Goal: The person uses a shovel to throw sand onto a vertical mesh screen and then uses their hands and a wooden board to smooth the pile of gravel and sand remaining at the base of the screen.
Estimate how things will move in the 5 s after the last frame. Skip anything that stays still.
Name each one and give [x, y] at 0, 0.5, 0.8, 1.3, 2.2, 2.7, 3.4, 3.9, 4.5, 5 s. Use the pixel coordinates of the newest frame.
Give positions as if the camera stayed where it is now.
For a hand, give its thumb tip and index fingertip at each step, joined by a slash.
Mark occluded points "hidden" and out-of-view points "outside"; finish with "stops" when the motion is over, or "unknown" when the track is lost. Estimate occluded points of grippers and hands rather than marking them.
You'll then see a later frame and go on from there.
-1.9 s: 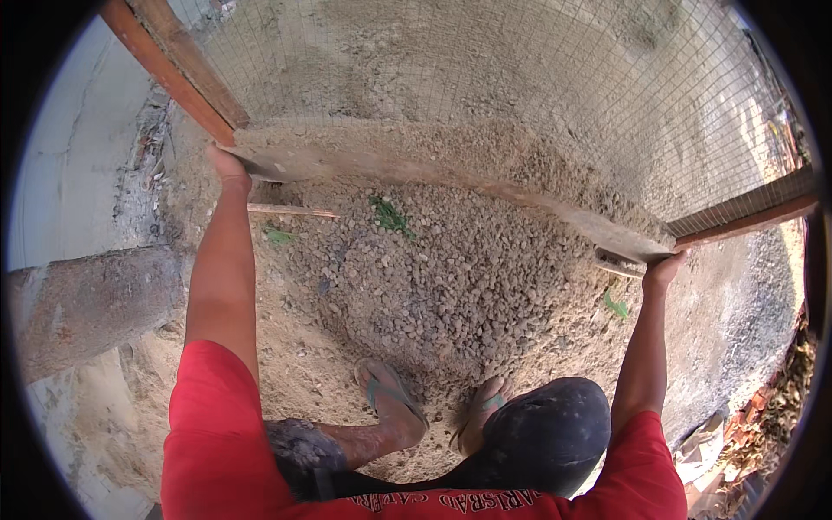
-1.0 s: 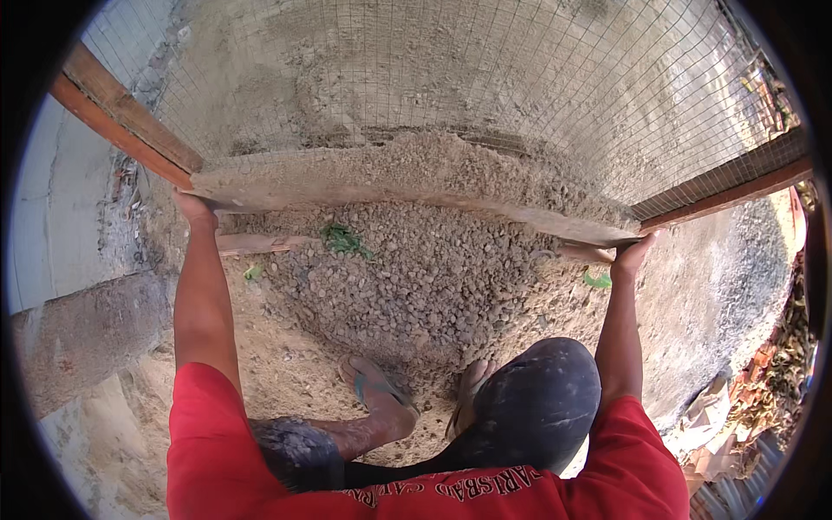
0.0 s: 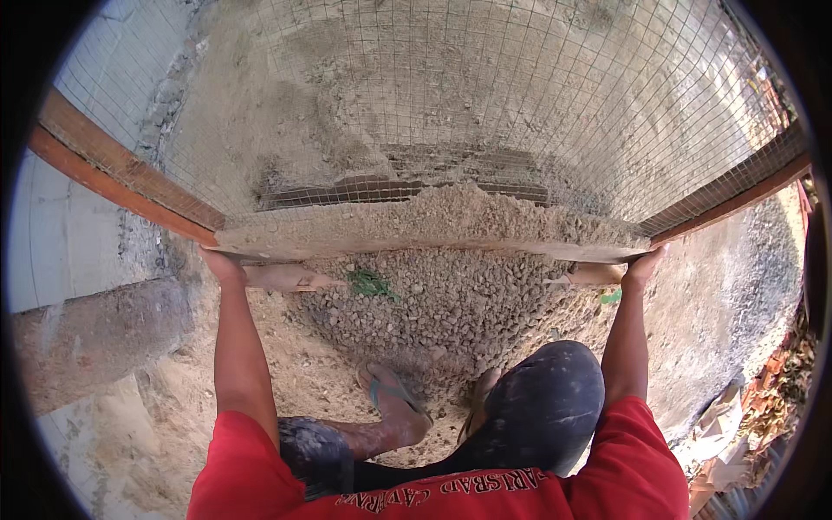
wood-framed wire mesh screen: [429, 104] [421, 115] [427, 60] [443, 99] stops
left hand: [199, 241]/[212, 227] [196, 233]/[209, 220] [213, 234]/[221, 223] [445, 376]/[438, 377] outside outside outside outside outside outside
right hand: [667, 244]/[658, 237] [664, 250]/[652, 244] [664, 262]/[654, 257] [573, 345]/[570, 334] outside outside/[672, 508] outside outside outside outside/[612, 507]

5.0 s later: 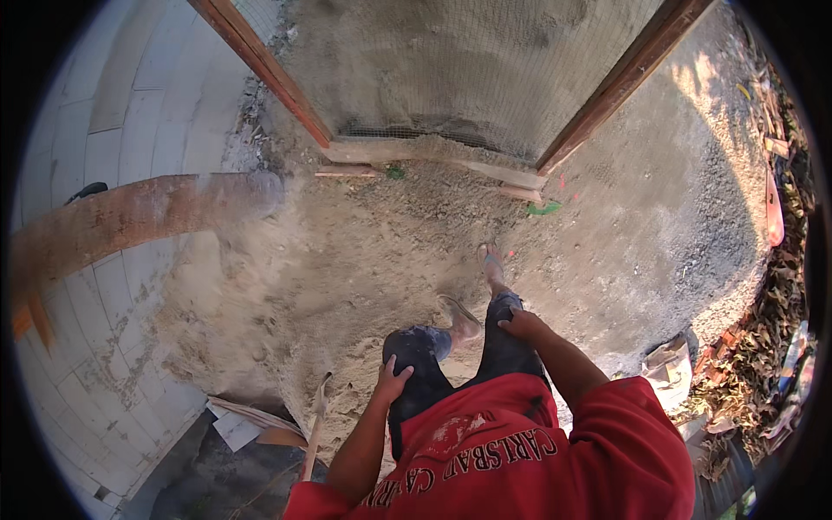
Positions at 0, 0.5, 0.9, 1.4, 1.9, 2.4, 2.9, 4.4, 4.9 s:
short light wooden board: [351, 172] [351, 172] [361, 170] [362, 176] [374, 231] [350, 215] stops
short light wooden board: [516, 192] [516, 192] [519, 197] [505, 197] [483, 216] [459, 174] [446, 177] [435, 217] [457, 241]
left hand: [410, 367]/[393, 356] [377, 272]/[378, 256] [370, 180]/[374, 167] [364, 180]/[375, 172] [373, 230]/[383, 223] [398, 173]/[395, 161] [395, 171]/[399, 168] [346, 161]/[335, 155] [358, 171]/[351, 164]
right hand: [500, 325]/[516, 309] [501, 276]/[512, 264] [509, 198]/[506, 188] [507, 202]/[501, 191] [508, 247]/[501, 231] [499, 187]/[481, 177] [475, 181]/[468, 177] [467, 233]/[462, 223] [486, 240]/[486, 232]

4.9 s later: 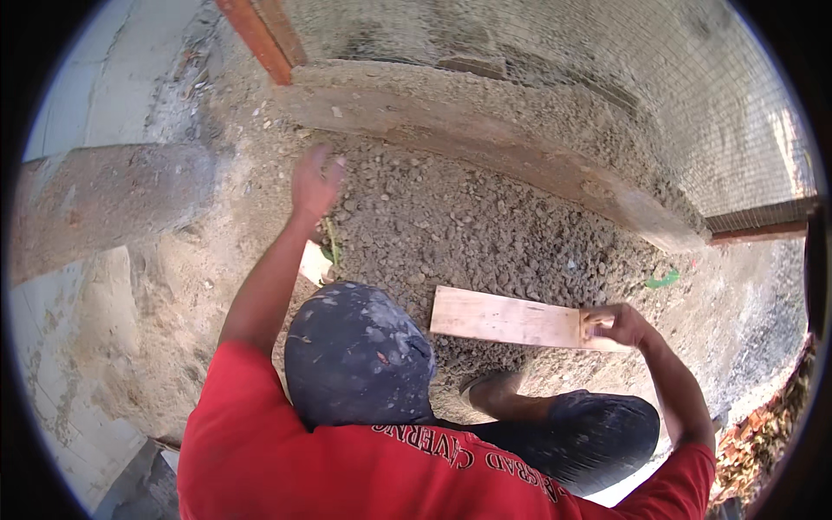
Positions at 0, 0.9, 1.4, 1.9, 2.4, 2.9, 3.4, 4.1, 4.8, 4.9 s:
short light wooden board: [526, 321] [514, 379] stops
left hand: [340, 162]/[326, 147] [392, 166]/[364, 145] [440, 284]/[455, 260] [417, 170]/[398, 143] [440, 206]/[431, 173] [483, 211]/[459, 179] [497, 270]/[493, 241] [552, 291]/[546, 277] [617, 322]/[612, 316] [618, 302]/[614, 287]
right hand: [590, 332]/[586, 312] [594, 237]/[617, 221] [544, 289]/[543, 265] [544, 211]/[566, 195] [564, 250]/[570, 212] [513, 226]/[524, 197] [550, 310]/[545, 279] [556, 299]/[552, 279] [617, 316]/[623, 298] [631, 305]/[639, 286]

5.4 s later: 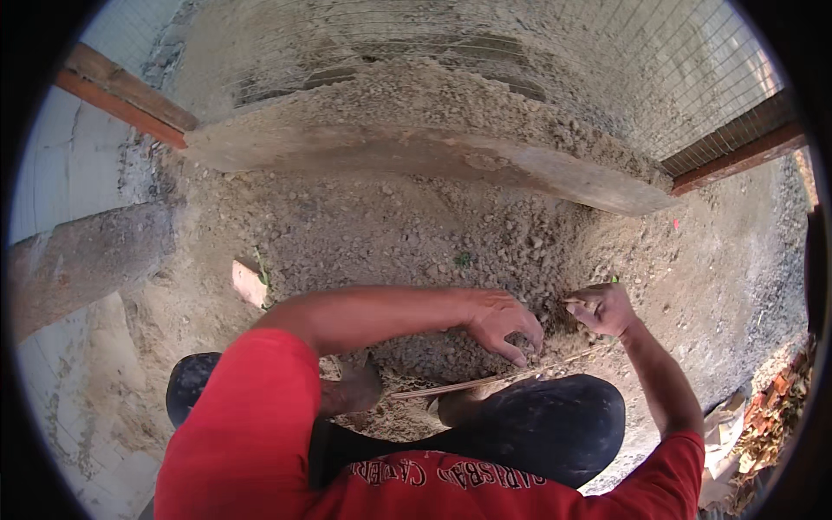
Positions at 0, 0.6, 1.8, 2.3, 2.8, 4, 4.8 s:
short light wooden board: [501, 377] [501, 377] [501, 377] [501, 377] [501, 377] [496, 184] [503, 183]
left hand: [522, 351]/[532, 334] [318, 246]/[321, 238] [269, 225]/[274, 213] [294, 289]/[302, 282] [389, 310]/[403, 279] [327, 360]/[332, 343] [296, 339]/[287, 318]
right hand: [575, 303]/[571, 285] [350, 280]/[345, 249] [335, 221]/[336, 187] [320, 289]/[325, 273] [486, 346]/[479, 305] [523, 200]/[513, 189] [508, 192]/[508, 189]

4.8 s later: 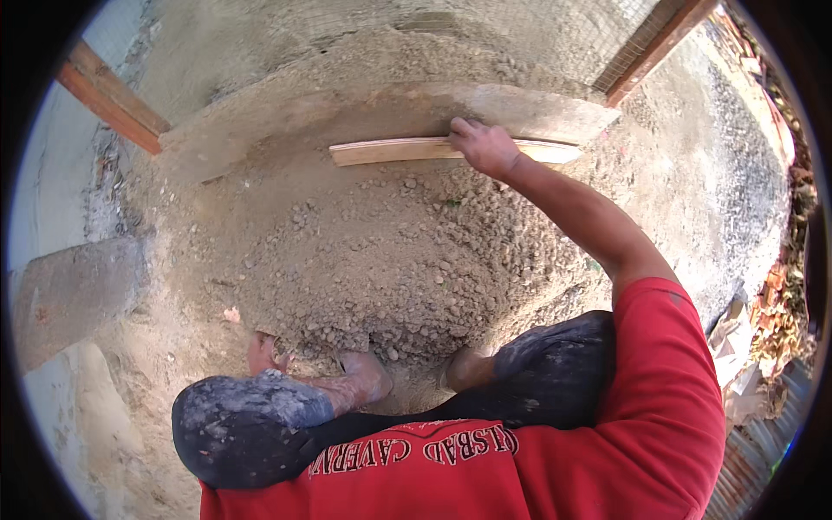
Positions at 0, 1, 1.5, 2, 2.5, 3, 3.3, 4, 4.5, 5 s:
short light wooden board: [234, 316] [253, 345] [227, 209] [259, 174] [263, 174] [252, 177] [265, 176] [269, 204] [264, 177] [249, 174]
left hand: [288, 357]/[274, 335] [199, 341]/[203, 338] [167, 195]/[171, 196] [207, 178]/[209, 177] [213, 186]/[191, 180] [193, 192]/[179, 184] [207, 189]/[188, 182] [202, 209]/[196, 199] [201, 197]/[191, 188] [277, 179]/[277, 155]
right hand: [463, 147]/[462, 144] [455, 150]/[444, 134] stops

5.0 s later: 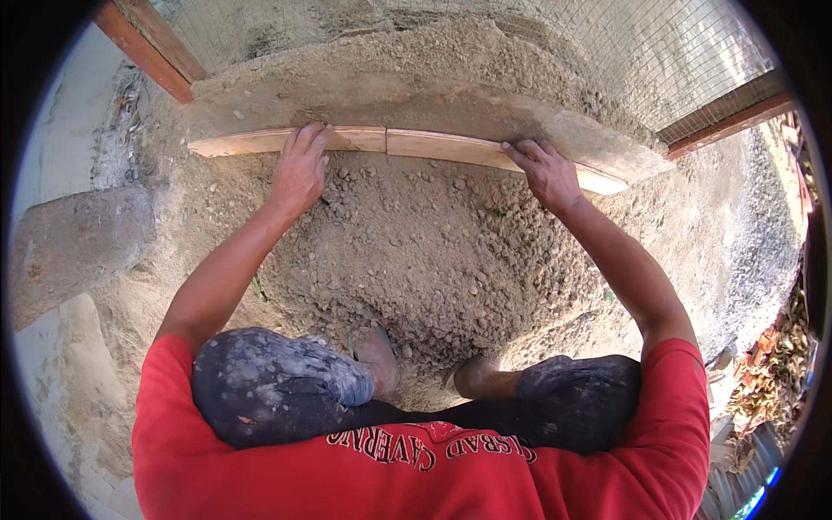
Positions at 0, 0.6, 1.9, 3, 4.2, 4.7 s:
short light wooden board: [286, 139] [281, 135] [281, 135] [281, 135] [281, 135] [256, 139]
left hand: [321, 153]/[327, 126] [326, 172]/[320, 141] [249, 269]/[234, 260] [350, 327]/[359, 303] [183, 101]/[211, 101] [214, 145]/[200, 140]
right hand: [534, 167]/[509, 144] [543, 183]/[539, 157] [566, 290]/[586, 282] [481, 352]/[451, 348] [390, 210]/[369, 179] [390, 210]/[368, 180]

